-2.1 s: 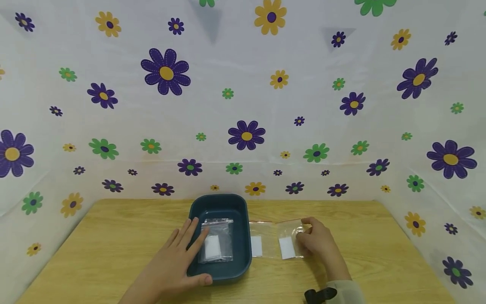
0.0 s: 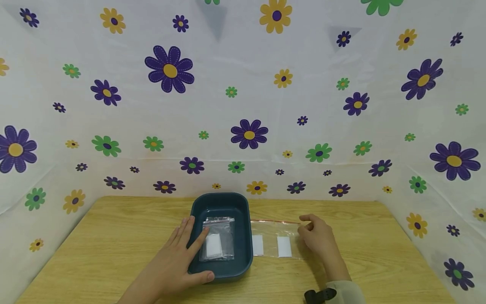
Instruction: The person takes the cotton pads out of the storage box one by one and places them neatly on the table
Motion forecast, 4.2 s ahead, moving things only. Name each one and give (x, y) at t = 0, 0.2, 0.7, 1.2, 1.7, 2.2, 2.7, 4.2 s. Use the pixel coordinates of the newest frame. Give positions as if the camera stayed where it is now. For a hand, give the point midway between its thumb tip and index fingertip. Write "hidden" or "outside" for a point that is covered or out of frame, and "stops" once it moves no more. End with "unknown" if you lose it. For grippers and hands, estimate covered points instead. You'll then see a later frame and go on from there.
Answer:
right hand: (289, 219) (283, 214) (270, 211) (249, 208) (235, 206) (233, 207) (225, 208) (220, 212)

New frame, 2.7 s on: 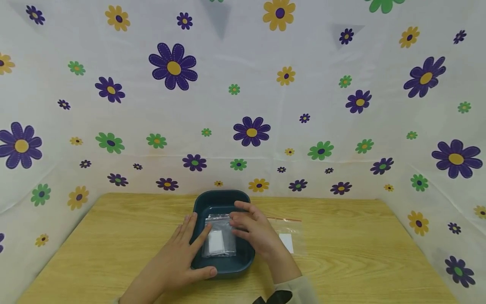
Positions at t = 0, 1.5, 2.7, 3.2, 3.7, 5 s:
clear zip bag with white cotton pad: (219, 236) (219, 236) (215, 235) (217, 227) (221, 225) (231, 230)
right hand: (228, 205) (223, 209) (208, 222) (216, 212) (224, 207) (231, 208)

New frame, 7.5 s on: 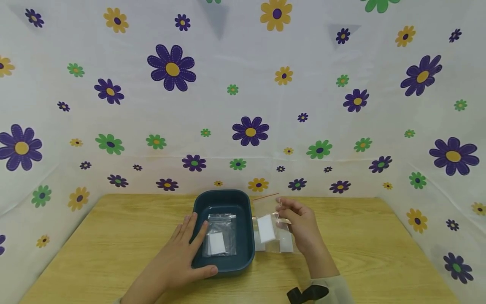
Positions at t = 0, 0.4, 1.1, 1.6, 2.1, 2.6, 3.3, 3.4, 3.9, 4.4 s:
clear zip bag with white cotton pad: (269, 218) (276, 216) (289, 210) (304, 217) (315, 218) (320, 222) (320, 228) (321, 227) (321, 231) (320, 232)
right hand: (268, 201) (273, 201) (288, 195) (300, 203) (309, 202) (313, 205) (314, 210) (313, 210) (313, 213) (314, 216)

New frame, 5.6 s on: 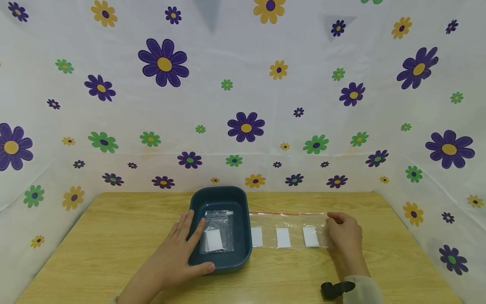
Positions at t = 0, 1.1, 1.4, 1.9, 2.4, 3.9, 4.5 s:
right hand: (316, 212) (293, 204) (282, 204) (260, 210) (233, 211) (221, 206) (222, 206)

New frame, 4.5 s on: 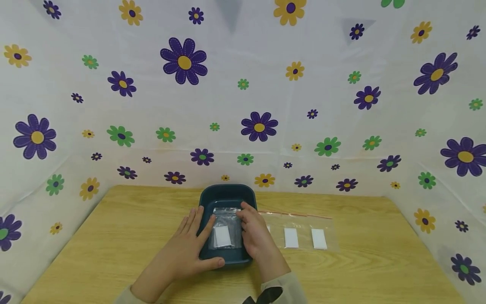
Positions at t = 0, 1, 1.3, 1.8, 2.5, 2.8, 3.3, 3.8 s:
clear zip bag with white cotton pad: (226, 229) (220, 227) (221, 225) (228, 218) (240, 213) (240, 214) (245, 213) (260, 221)
right hand: (232, 204) (226, 206) (222, 207) (231, 200) (240, 194) (243, 194) (245, 195) (260, 201)

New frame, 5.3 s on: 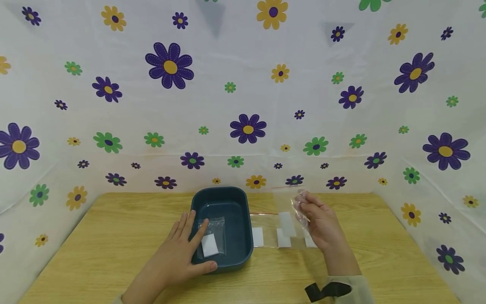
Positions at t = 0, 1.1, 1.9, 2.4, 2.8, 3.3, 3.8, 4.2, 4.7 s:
clear zip bag with white cotton pad: (291, 212) (307, 210) (320, 213) (324, 215) (325, 213) (332, 216) (336, 218) (338, 220) (338, 224)
right hand: (288, 194) (303, 193) (315, 195) (319, 197) (321, 194) (327, 198) (332, 199) (332, 199) (333, 203)

